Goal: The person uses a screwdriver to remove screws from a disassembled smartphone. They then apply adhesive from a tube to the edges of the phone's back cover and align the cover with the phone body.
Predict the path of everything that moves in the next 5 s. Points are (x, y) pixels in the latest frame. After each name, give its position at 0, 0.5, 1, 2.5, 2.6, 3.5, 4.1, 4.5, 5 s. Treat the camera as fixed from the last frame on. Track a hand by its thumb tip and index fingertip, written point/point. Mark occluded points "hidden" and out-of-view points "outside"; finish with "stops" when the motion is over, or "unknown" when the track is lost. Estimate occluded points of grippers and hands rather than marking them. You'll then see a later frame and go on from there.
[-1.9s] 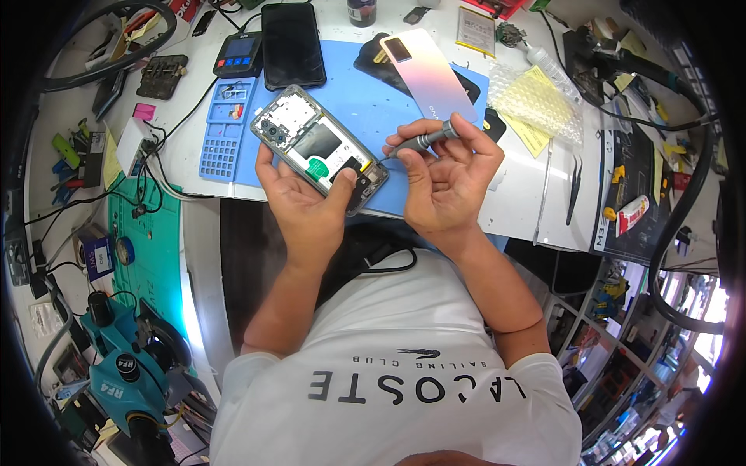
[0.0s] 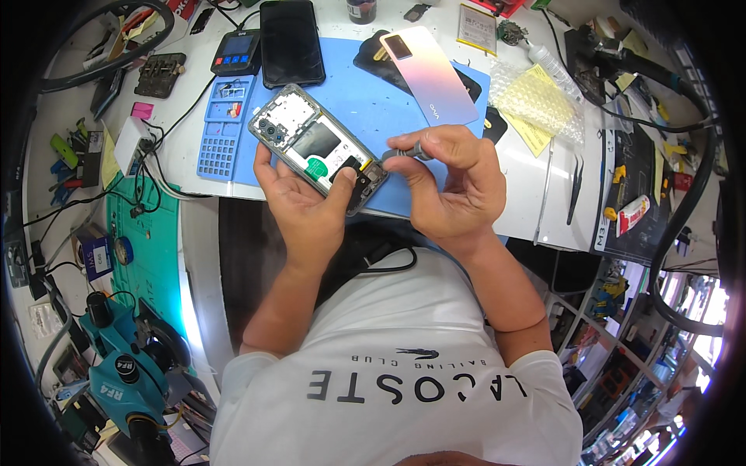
gray precision screwdriver: (403, 154) (401, 149) (399, 140) (408, 151) (410, 145) (443, 124) (426, 144) stops
right hand: (390, 159)/(414, 139) (394, 159)/(411, 135) (400, 156)/(417, 132) (389, 160)/(425, 125) (391, 158)/(430, 123) (433, 122)/(483, 96) (418, 144)/(454, 115) (420, 145)/(456, 116) (422, 141)/(461, 113)

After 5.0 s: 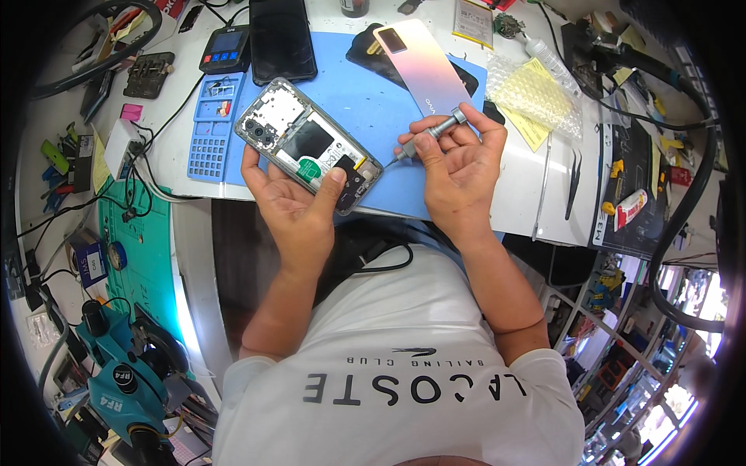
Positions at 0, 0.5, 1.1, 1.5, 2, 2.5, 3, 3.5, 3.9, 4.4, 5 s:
gray precision screwdriver: (425, 137) (411, 181) (416, 164) (413, 160) (413, 154) (411, 162) (404, 97) (420, 142) (420, 149) (416, 154) (393, 190)
right hand: (418, 137)/(458, 108) (415, 185)/(429, 178) (414, 168)/(439, 150) (403, 170)/(432, 149) (407, 165)/(443, 145) (400, 169)/(435, 146) (391, 109)/(431, 70) (403, 152)/(452, 108) (402, 160)/(451, 119) (395, 170)/(438, 131) (386, 193)/(405, 178)

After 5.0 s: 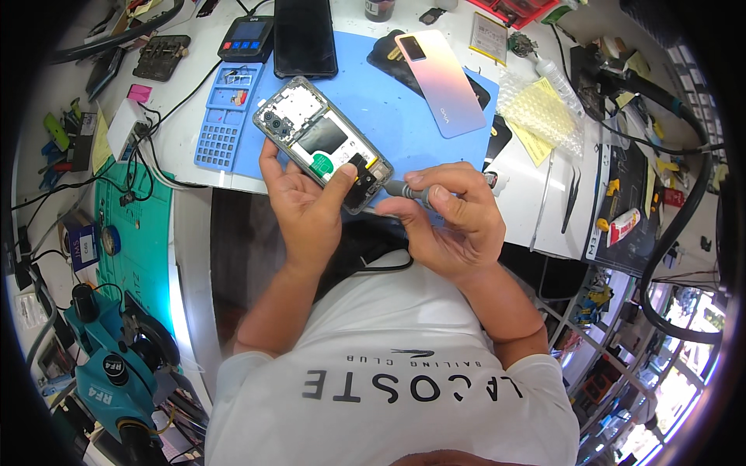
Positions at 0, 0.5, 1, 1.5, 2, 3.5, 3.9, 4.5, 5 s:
gray precision screwdriver: (409, 192) (412, 185) (407, 175) (407, 186) (430, 141) (409, 144) (381, 202) (378, 184) (377, 179)
right hand: (399, 195)/(424, 182) (389, 202)/(434, 174) (395, 190)/(428, 168) (402, 196)/(432, 179) (403, 151)/(451, 119) (382, 158)/(437, 113) (385, 210)/(379, 198) (373, 190)/(385, 167) (373, 187)/(384, 164)

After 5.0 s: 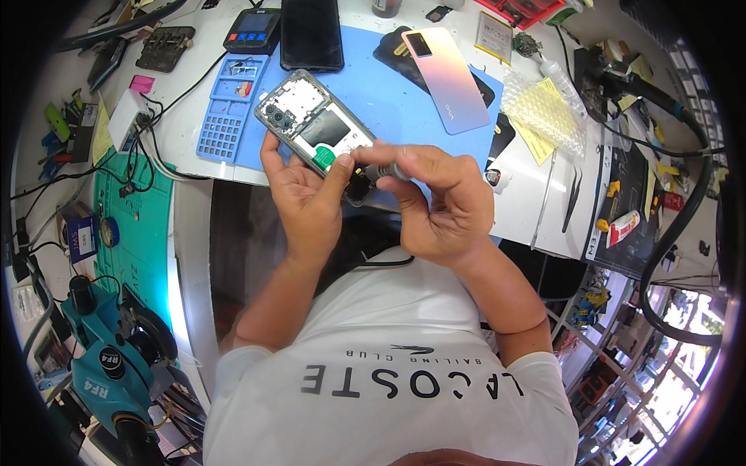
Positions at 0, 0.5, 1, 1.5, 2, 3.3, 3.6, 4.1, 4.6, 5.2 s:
gray precision screwdriver: (382, 172) (384, 161) (385, 174) (452, 61) (450, 72) (408, 160) (408, 169) (387, 171) (384, 176) (384, 176)
right hand: (378, 180)/(391, 156) (380, 170)/(396, 141) (376, 184)/(386, 151) (430, 67)/(479, 37) (425, 80)/(479, 48) (384, 177)/(437, 128) (383, 185)/(438, 136) (367, 185)/(411, 127) (367, 189)/(413, 132) (365, 190)/(399, 134)

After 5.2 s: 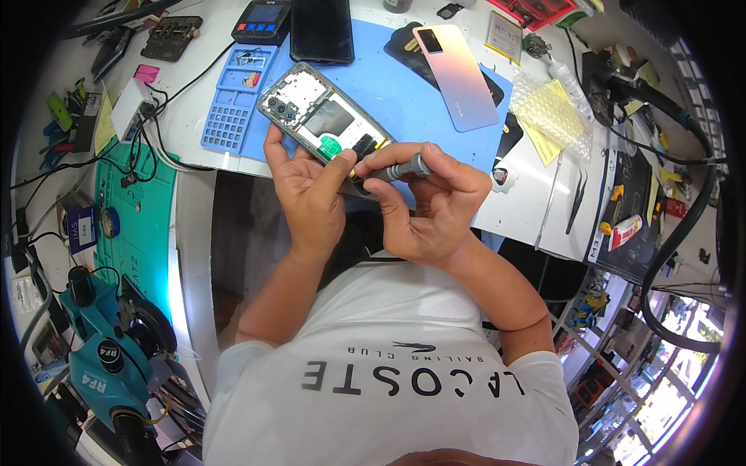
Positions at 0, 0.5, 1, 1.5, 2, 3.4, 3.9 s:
disassembled smartphone body: (330, 125) (330, 124) (328, 127) (329, 124) (329, 126) (326, 123) (284, 122)
gray precision screwdriver: (394, 171) (364, 176) (368, 179) (379, 185) (377, 184) (367, 179) (383, 42)
left hand: (349, 154)/(292, 112) (348, 156)/(289, 112) (347, 155)/(287, 112) (348, 153)/(291, 112) (347, 150)/(290, 112) (347, 153)/(287, 115) (306, 139)/(245, 124)
right hand: (374, 185)/(412, 129) (379, 189)/(370, 167) (369, 195)/(371, 169) (378, 194)/(390, 169) (372, 194)/(378, 166) (366, 188)/(367, 159) (361, 52)/(409, 14)

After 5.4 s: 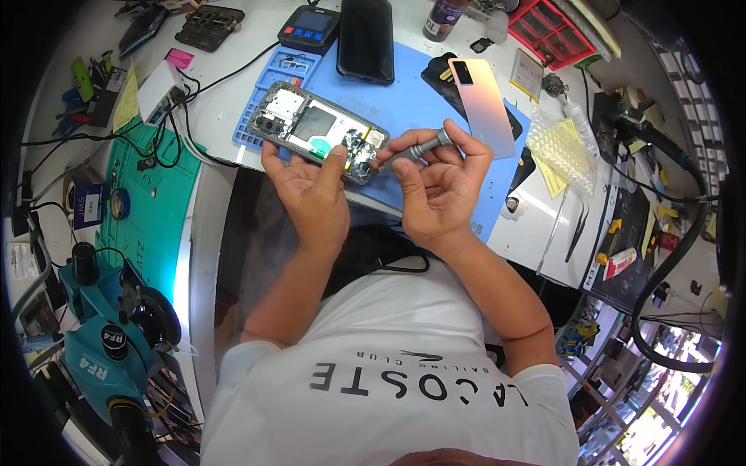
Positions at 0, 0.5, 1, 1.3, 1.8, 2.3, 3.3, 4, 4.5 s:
gray precision screwdriver: (416, 150) (383, 169) (381, 167) (378, 172) (381, 182) (386, 164) (386, 180) (392, 168) (454, 53)
right hand: (395, 165)/(443, 124) (385, 180)/(397, 156) (376, 188)/(393, 162) (372, 197)/(390, 167) (379, 190)/(393, 169) (374, 183)/(398, 153) (388, 185)/(396, 165) (381, 175)/(414, 142) (436, 59)/(471, 36)

